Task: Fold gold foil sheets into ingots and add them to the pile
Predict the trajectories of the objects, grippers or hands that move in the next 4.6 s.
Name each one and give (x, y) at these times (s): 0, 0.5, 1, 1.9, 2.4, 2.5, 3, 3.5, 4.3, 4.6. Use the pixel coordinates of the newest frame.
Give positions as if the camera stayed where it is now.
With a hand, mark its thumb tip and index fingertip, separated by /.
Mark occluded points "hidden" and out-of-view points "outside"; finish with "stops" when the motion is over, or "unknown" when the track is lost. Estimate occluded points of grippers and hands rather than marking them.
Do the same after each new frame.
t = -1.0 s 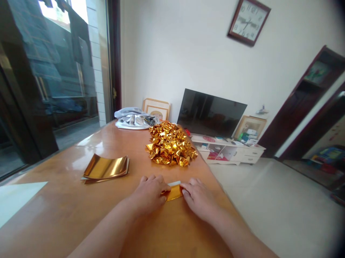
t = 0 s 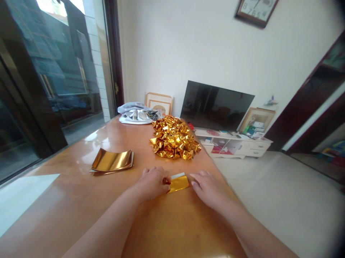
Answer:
gold foil sheet: (178, 183) (174, 183) (174, 183) (171, 178) (167, 179) stops
left hand: (167, 187)/(169, 184) (166, 185)/(168, 179) (166, 185)/(167, 179) (165, 177)/(165, 174) unknown
right hand: (194, 182)/(190, 178) (186, 183)/(181, 174) (182, 183)/(182, 179) (182, 178)/(177, 172) (172, 188)/(169, 188) (173, 189)/(169, 189) (173, 189)/(170, 189) (172, 185)/(171, 188) (171, 181)/(174, 185) (171, 181)/(174, 184)

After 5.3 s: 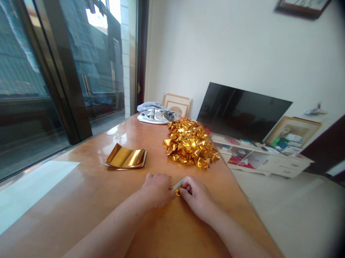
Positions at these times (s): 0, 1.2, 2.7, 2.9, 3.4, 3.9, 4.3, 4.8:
gold foil sheet: (178, 188) (183, 187) (183, 185) (184, 187) (187, 187) (186, 187) (184, 186) (188, 191)
left hand: (173, 190)/(169, 192) (171, 190)/(179, 191) (173, 190)/(181, 192) (172, 192)/(180, 191) (173, 191)/(179, 190) (176, 190)/(178, 189) (176, 190)/(174, 188) (178, 192)/(177, 191)
right hand: (182, 190)/(184, 192) (194, 192)/(193, 194) (184, 207)/(175, 200) (191, 207)/(182, 203) (201, 207)/(195, 209) (197, 183)/(195, 183) (192, 181)/(189, 180) (196, 188)/(192, 176)

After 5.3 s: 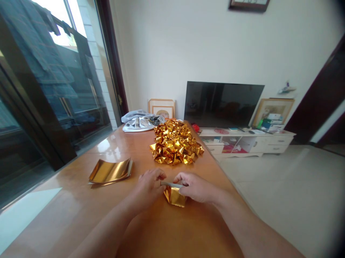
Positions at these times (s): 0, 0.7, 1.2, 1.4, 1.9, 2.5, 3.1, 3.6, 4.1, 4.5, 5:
gold foil sheet: (175, 195) (176, 188) (178, 190) (178, 190) (177, 187) stops
left hand: (164, 186)/(164, 183) (170, 201)/(176, 196) (171, 201)/(173, 201) (171, 198)/(173, 200) (171, 194)/(170, 199) (173, 190)/(171, 195) (175, 189)/(171, 193) (174, 186)/(172, 194) (176, 189)/(170, 195) stops
right hand: (180, 193)/(174, 187) (174, 182)/(176, 182) (189, 190)/(185, 190) (191, 198)/(185, 196) (188, 197)/(185, 197) (187, 194)/(185, 197) (186, 195)/(188, 198) (188, 195)/(188, 199) stops

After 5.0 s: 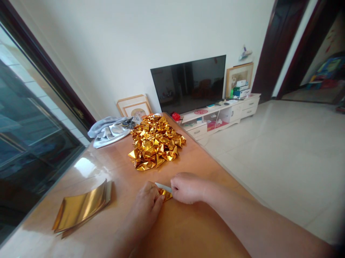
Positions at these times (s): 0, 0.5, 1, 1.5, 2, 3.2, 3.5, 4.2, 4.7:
gold foil sheet: (165, 192) (165, 193) (165, 192) (166, 192) (169, 194) (161, 198) (160, 198) (159, 199) (164, 197)
left hand: (164, 194)/(159, 204) (163, 194)/(160, 204) (162, 195)/(160, 203) (162, 195)/(159, 203) (162, 196)/(168, 197) (155, 203)/(168, 200) (156, 202)/(169, 200) stops
right hand: (177, 194)/(178, 198) (176, 193)/(178, 197) (174, 193)/(179, 197) (177, 193)/(179, 197) (178, 192)/(180, 192) (173, 208)/(173, 208) (170, 211)/(167, 209) (164, 218)/(159, 213) (170, 184)/(169, 189)

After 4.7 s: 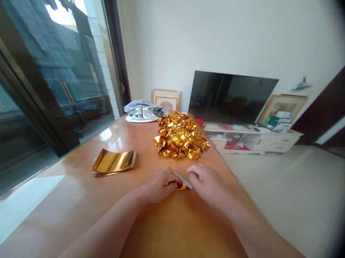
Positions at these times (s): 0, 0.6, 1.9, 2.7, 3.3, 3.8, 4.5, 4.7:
gold foil sheet: (182, 183) (180, 182) (177, 183) (177, 179) (177, 181) (176, 180) (176, 170) (178, 167)
left hand: (176, 185)/(184, 189) (173, 185)/(179, 186) (173, 184)/(180, 177) (179, 183)/(179, 185) (176, 178)/(175, 176) (174, 170)/(171, 172) (175, 159)/(171, 156) (179, 162)/(177, 156)
right hand: (192, 176)/(189, 179) (186, 182)/(188, 183) (187, 184)/(181, 184) (181, 181)/(184, 179) (184, 182)/(182, 178) (185, 181)/(181, 179) (181, 172)/(184, 178) (184, 170)/(185, 176)

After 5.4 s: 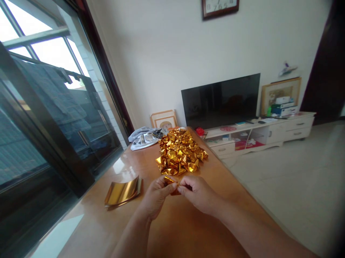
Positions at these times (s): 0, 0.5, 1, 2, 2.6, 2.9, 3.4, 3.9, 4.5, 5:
left hand: (177, 185)/(178, 186) (173, 185)/(177, 188) (168, 182)/(175, 189) (177, 181)/(180, 186) (175, 179)/(180, 184) (175, 179)/(180, 183) (176, 180)/(178, 186) (171, 178)/(172, 187) (165, 177)/(167, 185) (172, 179)/(171, 189)

